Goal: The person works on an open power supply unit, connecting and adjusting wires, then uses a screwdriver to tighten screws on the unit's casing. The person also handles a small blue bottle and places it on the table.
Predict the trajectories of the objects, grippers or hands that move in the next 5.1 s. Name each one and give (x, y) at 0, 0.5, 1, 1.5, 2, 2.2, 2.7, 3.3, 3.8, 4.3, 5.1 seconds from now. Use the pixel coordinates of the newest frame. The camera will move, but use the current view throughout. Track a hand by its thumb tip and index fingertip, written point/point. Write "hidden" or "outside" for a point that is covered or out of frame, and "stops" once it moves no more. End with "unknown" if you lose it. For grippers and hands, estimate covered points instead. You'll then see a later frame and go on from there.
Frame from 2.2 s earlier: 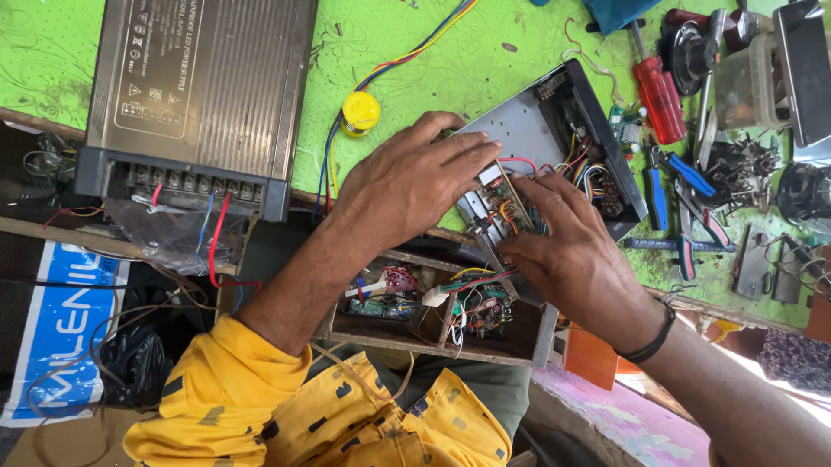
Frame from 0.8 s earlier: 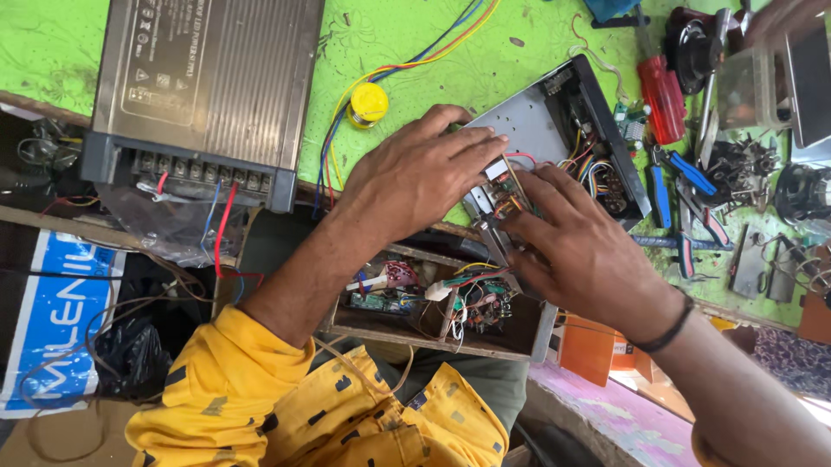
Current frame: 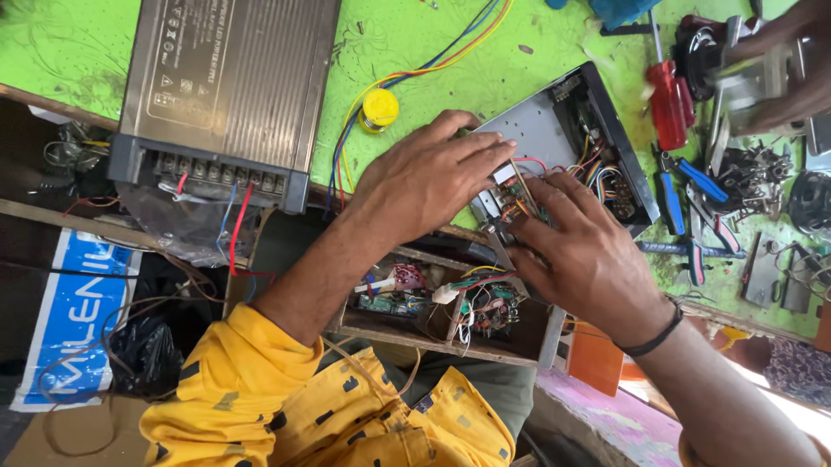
open metal power supply casing: (562, 171) (563, 170) (558, 177) (553, 185) (551, 179) (545, 184) stops
brown circuit board with heatsink: (514, 213) (513, 213) (509, 224) (504, 237) (504, 228) (510, 211) stops
left hand: (489, 184)/(508, 142) (480, 185)/(505, 145) (462, 202)/(495, 158) (464, 209)/(489, 171) (461, 206)/(486, 166) (468, 200)/(467, 174) (357, 331)/(353, 306) (389, 382)/(409, 372) (382, 402)/(392, 412) (391, 397)/(400, 397) (395, 389)/(392, 407)
right hand: (520, 259)/(516, 226) (515, 260)/(513, 227) (509, 268)/(507, 235) (509, 284)/(509, 264) (509, 281)/(509, 246) (568, 157)/(574, 137) outside (425, 407)/(423, 396) (406, 424)/(413, 416) (400, 416)/(408, 413) (409, 408)/(415, 406)

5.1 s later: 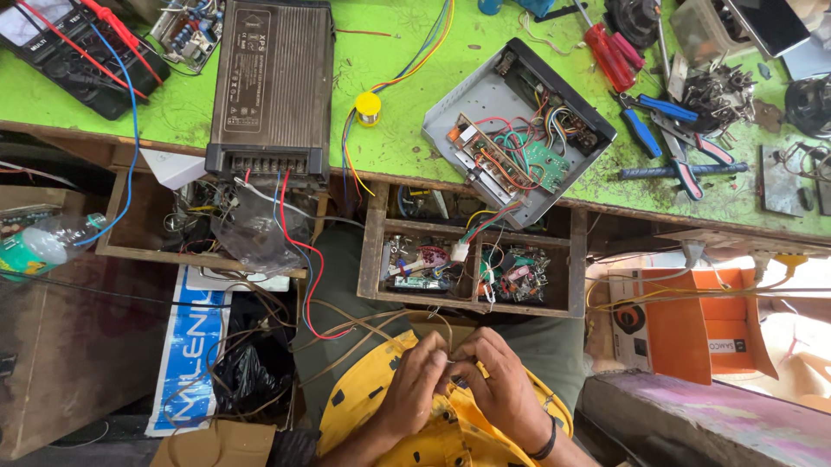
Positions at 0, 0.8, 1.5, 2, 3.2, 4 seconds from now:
open metal power supply casing: (519, 134) (519, 134) (519, 134) (519, 134) (527, 155) (521, 168)
brown circuit board with heatsink: (491, 160) (491, 160) (491, 160) (491, 160) (503, 195) (499, 209)
left hand: (440, 349)/(444, 372) (446, 346)/(442, 378) (440, 353)/(443, 378) (441, 350)/(438, 374) (468, 225)/(474, 222) (468, 252)/(472, 237)
right hand: (457, 368)/(461, 363) (456, 368)/(460, 358) (453, 371)/(454, 361) (451, 373)/(456, 362) (580, 230)/(558, 243) (580, 251)/(552, 257)

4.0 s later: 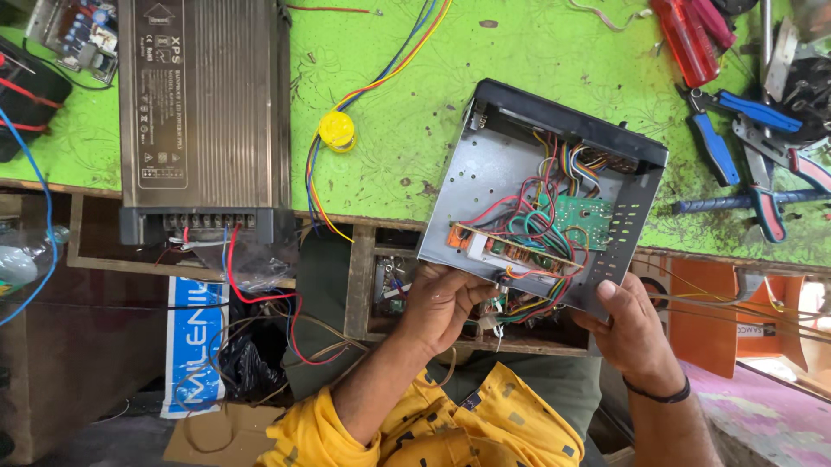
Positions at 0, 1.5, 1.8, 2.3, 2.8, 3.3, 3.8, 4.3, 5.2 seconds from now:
open metal power supply casing: (545, 198) (545, 177) (541, 179) (544, 175) (553, 171) (559, 170) (555, 180) stops
brown circuit board with heatsink: (513, 253) (522, 229) (521, 230) (533, 225) (541, 215) (526, 221) (528, 226) stops
left hand: (476, 270)/(480, 254) (500, 223)/(511, 213) (497, 228)/(511, 221) (497, 227)/(513, 225) (501, 220)/(518, 221) (504, 219)/(522, 225) (508, 217)/(524, 228) (509, 220)/(525, 228) (511, 213)/(530, 224)
right hand: (610, 282)/(574, 278) (541, 238)/(543, 222) (544, 235)/(546, 219) (647, 150)/(645, 131) (629, 142)/(616, 134) (542, 251)/(510, 243) (539, 244)/(502, 241) (544, 244)/(497, 231) (547, 243)/(506, 229)

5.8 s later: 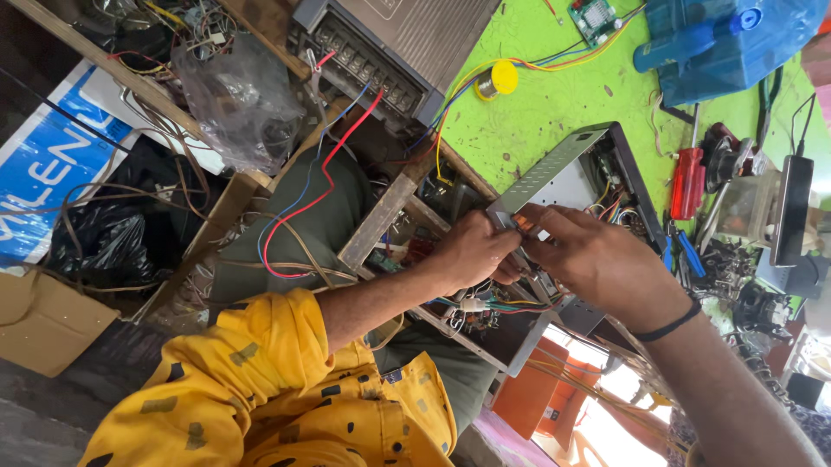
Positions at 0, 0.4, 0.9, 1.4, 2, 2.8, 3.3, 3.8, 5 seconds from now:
right hand: (555, 262)/(533, 241) (554, 262)/(532, 240) (558, 264)/(530, 245) (563, 263)/(524, 242) (564, 268)/(535, 242) (549, 264)/(531, 239) (563, 266)/(532, 238) (567, 266)/(532, 241) (572, 265)/(540, 241)

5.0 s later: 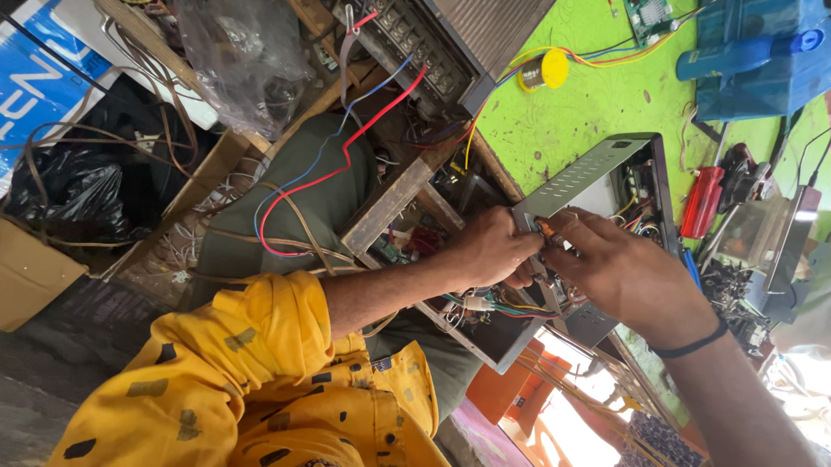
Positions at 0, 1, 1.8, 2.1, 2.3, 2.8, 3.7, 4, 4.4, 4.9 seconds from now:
open metal power supply casing: (604, 235) (603, 235) (603, 234) (602, 234) (603, 234) (602, 234) (598, 232) (587, 229) (580, 227) (574, 228)
brown circuit board with heatsink: (554, 259) (555, 260) (557, 260) (556, 260) (557, 259) (563, 256) (561, 252) (556, 248) (538, 254) (530, 252)
left hand: (539, 240)/(537, 257) (540, 239)/(536, 258) (541, 238)/(532, 262) (541, 238)/(537, 256) (543, 237)/(537, 256) (542, 237)/(534, 257) (534, 232)/(530, 251) (524, 226)/(524, 240) (500, 239)/(499, 258) (490, 240)/(477, 267)
right hand: (581, 274)/(552, 246) (586, 269)/(545, 243) (583, 275)/(550, 244) (585, 270)/(547, 244) (584, 273)/(551, 248) (590, 284)/(553, 257) (570, 269)/(548, 247) (562, 277)/(546, 249) (508, 299)/(535, 275) (508, 267)/(526, 272)

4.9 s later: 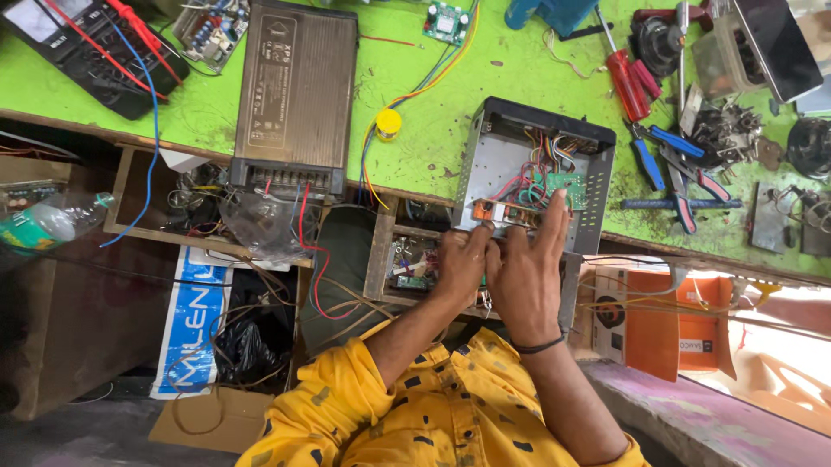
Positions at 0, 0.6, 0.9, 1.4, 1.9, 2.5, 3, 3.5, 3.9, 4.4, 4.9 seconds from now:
open metal power supply casing: (536, 178) (535, 176) (535, 175) (532, 173) (529, 174) (533, 168) (535, 168) (539, 162) (547, 155) (532, 171) (517, 172)
brown circuit board with heatsink: (515, 218) (513, 215) (514, 213) (510, 211) (507, 212) (512, 207) (514, 206) (521, 196) (537, 192) (513, 210) (498, 209)
red-handled screwdriver: (627, 86) (627, 86) (627, 86) (627, 86) (627, 86) (627, 86) (627, 86) (627, 86) (627, 86) (625, 61) (656, 227)
left hand: (488, 226)/(491, 252) (486, 225)/(498, 237) (485, 222)/(499, 234) (483, 221)/(495, 233) (479, 220)/(477, 247) (486, 216)/(492, 235) (488, 217)/(489, 243) (506, 206)/(509, 235) (513, 199)/(527, 218) (487, 264)/(488, 235) (519, 240)/(537, 228)
right hand: (493, 242)/(513, 236) (499, 239)/(512, 227) (501, 245)/(511, 224) (496, 238)/(506, 219) (486, 235)/(505, 225) (491, 232)/(513, 211) (493, 232)/(512, 219) (506, 227)/(519, 204) (548, 218)/(568, 188) (613, 64)/(645, 54) (640, 237)/(652, 235)

